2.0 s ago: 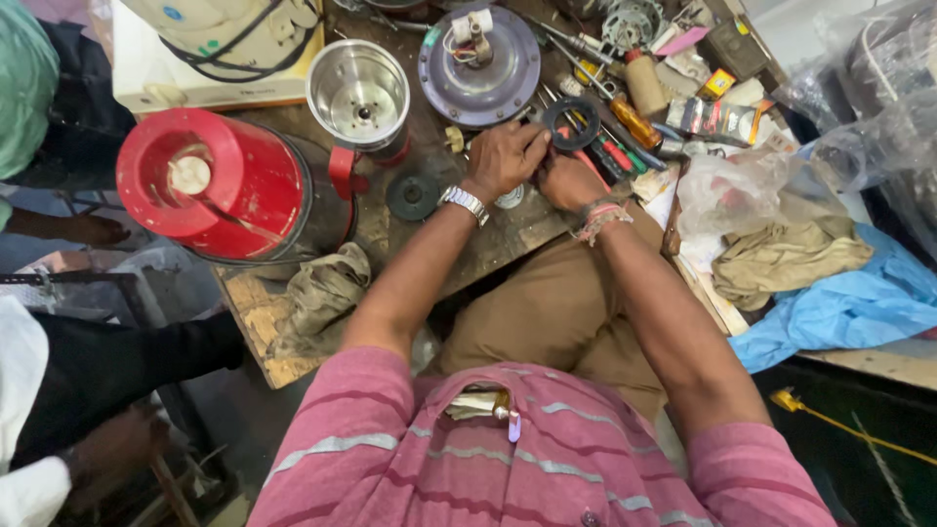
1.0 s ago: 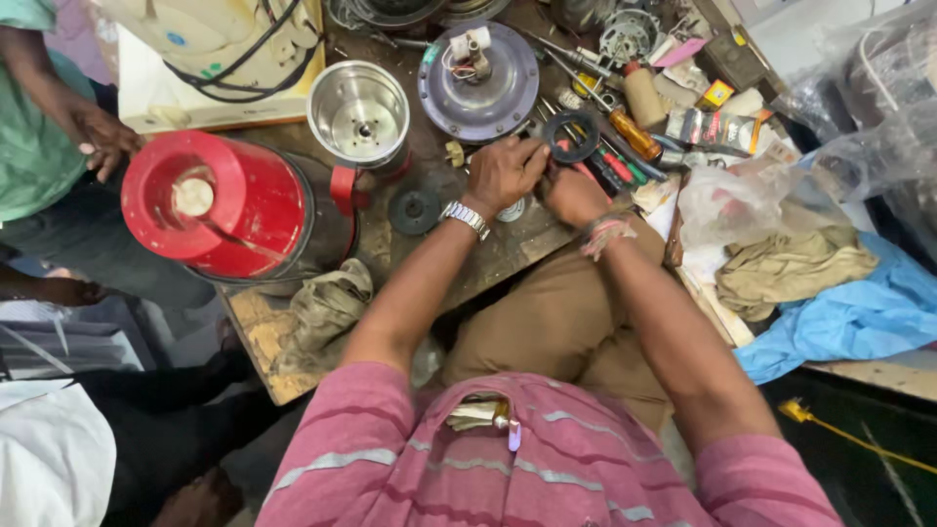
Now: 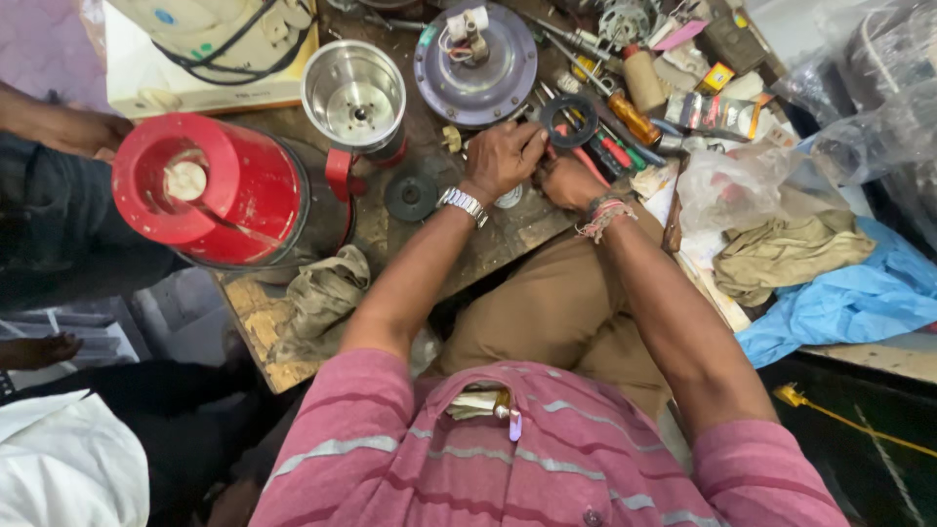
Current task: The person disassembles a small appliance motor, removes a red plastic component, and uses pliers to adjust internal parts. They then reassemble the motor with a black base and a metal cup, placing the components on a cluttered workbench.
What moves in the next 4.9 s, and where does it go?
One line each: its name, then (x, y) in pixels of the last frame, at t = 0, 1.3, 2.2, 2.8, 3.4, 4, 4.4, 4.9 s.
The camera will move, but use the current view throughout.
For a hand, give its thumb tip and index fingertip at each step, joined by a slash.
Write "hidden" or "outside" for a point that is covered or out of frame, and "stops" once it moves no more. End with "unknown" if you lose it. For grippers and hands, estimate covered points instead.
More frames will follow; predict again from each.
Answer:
red plastic ring housing: (490, 148) (501, 121) (523, 167) (525, 174) (516, 164) (524, 159) hidden hidden
pink-handled small tool: hidden (574, 163) (572, 182) (570, 179) (538, 172) hidden hidden hidden
left hand: (542, 133)/(539, 131) (496, 131)/(482, 95) (519, 190)/(507, 139) (523, 194)/(512, 143) (526, 139)/(523, 124) (530, 125)/(530, 128) stops
right hand: (542, 177)/(544, 173) (575, 167)/(566, 169) (544, 171)/(558, 159) (542, 168)/(561, 169) (542, 177)/(547, 171) (531, 162)/(536, 162) (524, 164)/(523, 161) (529, 161)/(535, 156)

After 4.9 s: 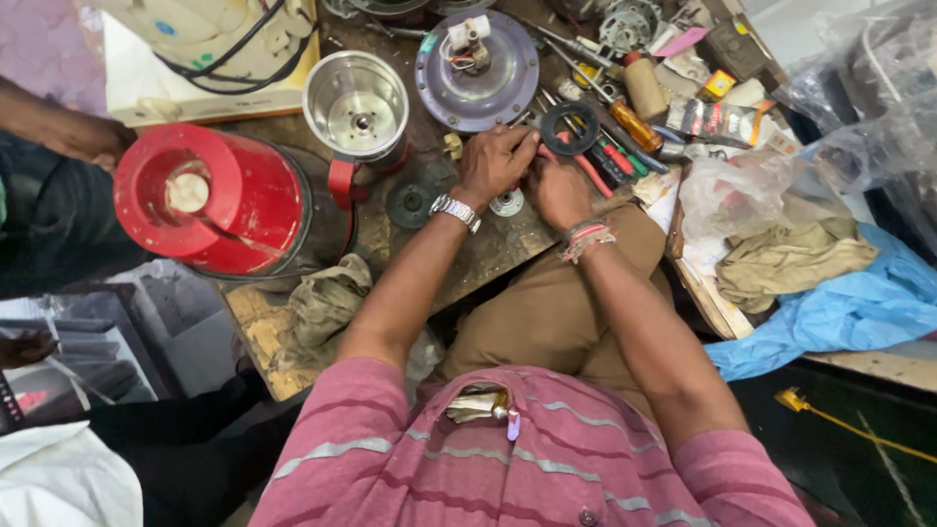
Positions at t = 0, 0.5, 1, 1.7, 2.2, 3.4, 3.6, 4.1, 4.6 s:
red plastic ring housing: hidden hidden hidden (525, 175) hidden (533, 165) (527, 184) (459, 153) (485, 170)
left hand: (537, 135)/(535, 138) (533, 136)/(532, 138) (533, 137)/(533, 138) (534, 134)/(532, 135) (536, 133)/(534, 131) (520, 170)/(519, 131) (523, 209)/(518, 155) (443, 151)/(440, 128) (468, 168)/(466, 151)
right hand: (532, 169)/(538, 164) (537, 172)/(537, 161) (535, 173)/(541, 168) (533, 169)/(537, 153) (524, 176)/(528, 168) (551, 183)/(565, 159) (542, 183)/(564, 182) (516, 207)/(523, 179) (509, 216)/(515, 187)

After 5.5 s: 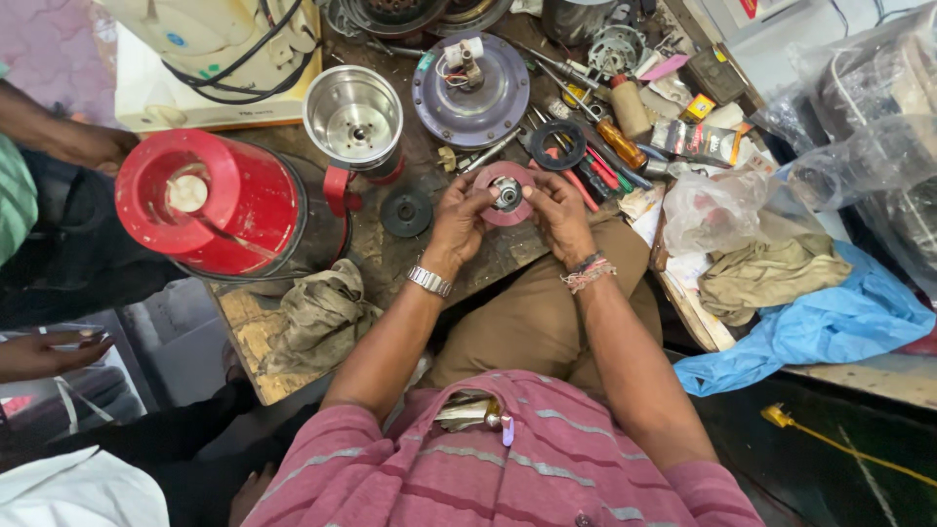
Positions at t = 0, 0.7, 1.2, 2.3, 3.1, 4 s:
left hand: (493, 190)/(489, 172) (504, 189)/(498, 169) (499, 185)/(497, 169) (495, 185)/(505, 161) stops
right hand: (527, 189)/(524, 171) (515, 209)/(520, 188) (518, 208)/(522, 191) (536, 197)/(549, 159) (549, 196)/(550, 155) (544, 199)/(537, 164)

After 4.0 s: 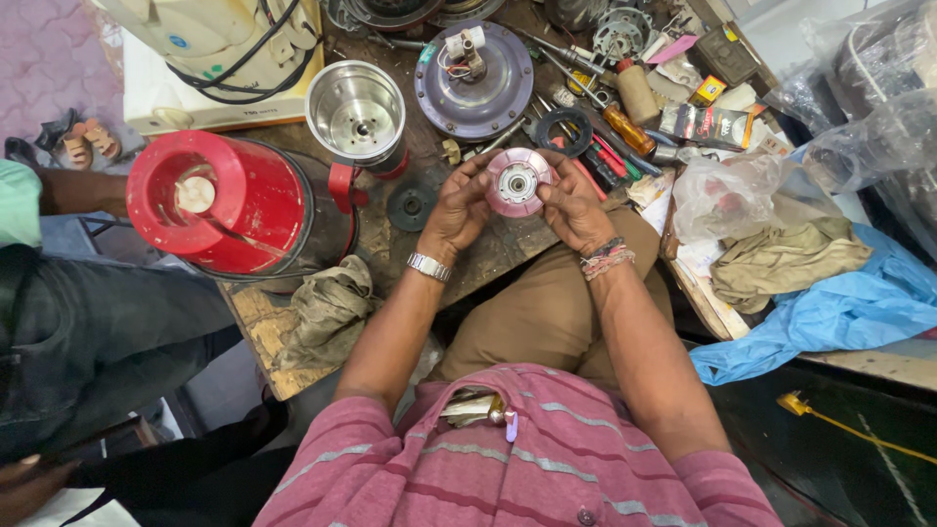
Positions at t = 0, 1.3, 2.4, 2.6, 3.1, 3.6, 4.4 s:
red plastic ring housing: (517, 181) (492, 190) (510, 183) stops
small round metal bearing hub: (517, 183) (494, 192) (507, 185) (508, 187) (509, 187) (509, 190) (512, 179)
left hand: (485, 176)/(500, 153) (465, 191)/(467, 176) (485, 183)/(491, 157) (487, 185)/(494, 157) (487, 186)/(497, 158) (485, 185)/(497, 162) (490, 177)/(502, 164)
right hand: (542, 189)/(536, 153) (537, 185)/(538, 174) (510, 197)/(516, 175) (509, 196)/(515, 179) (509, 198)/(515, 181) (510, 198)/(515, 183) (532, 184)/(549, 159)

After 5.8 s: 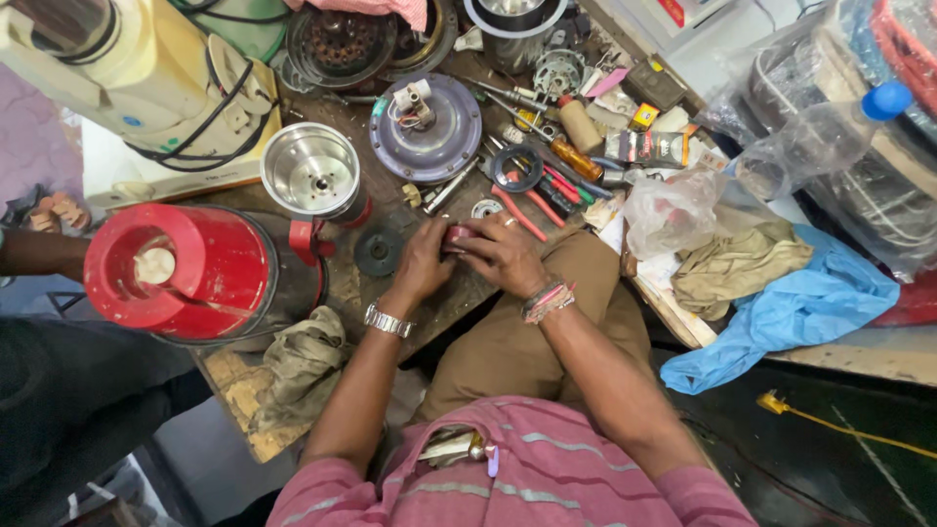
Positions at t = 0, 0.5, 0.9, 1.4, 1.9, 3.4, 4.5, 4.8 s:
red plastic ring housing: (460, 239) (453, 240) (458, 243) (453, 209) (451, 215) (459, 214) stops
pink-handled small tool: (562, 186) (562, 186) (562, 186) (527, 202) (489, 219) (473, 211) hidden hidden
left hand: (454, 257)/(450, 224) (453, 253)/(442, 232) (455, 261)/(436, 226) (451, 237)/(433, 209) (453, 240)/(430, 209) (457, 243)/(449, 186) (460, 234)/(457, 183) (459, 238)/(457, 185)
right hand: (465, 255)/(457, 237) (454, 263)/(446, 241) (501, 207)/(499, 186) (549, 176)/(554, 175) (486, 234)/(488, 214) (472, 218)/(480, 216) stops

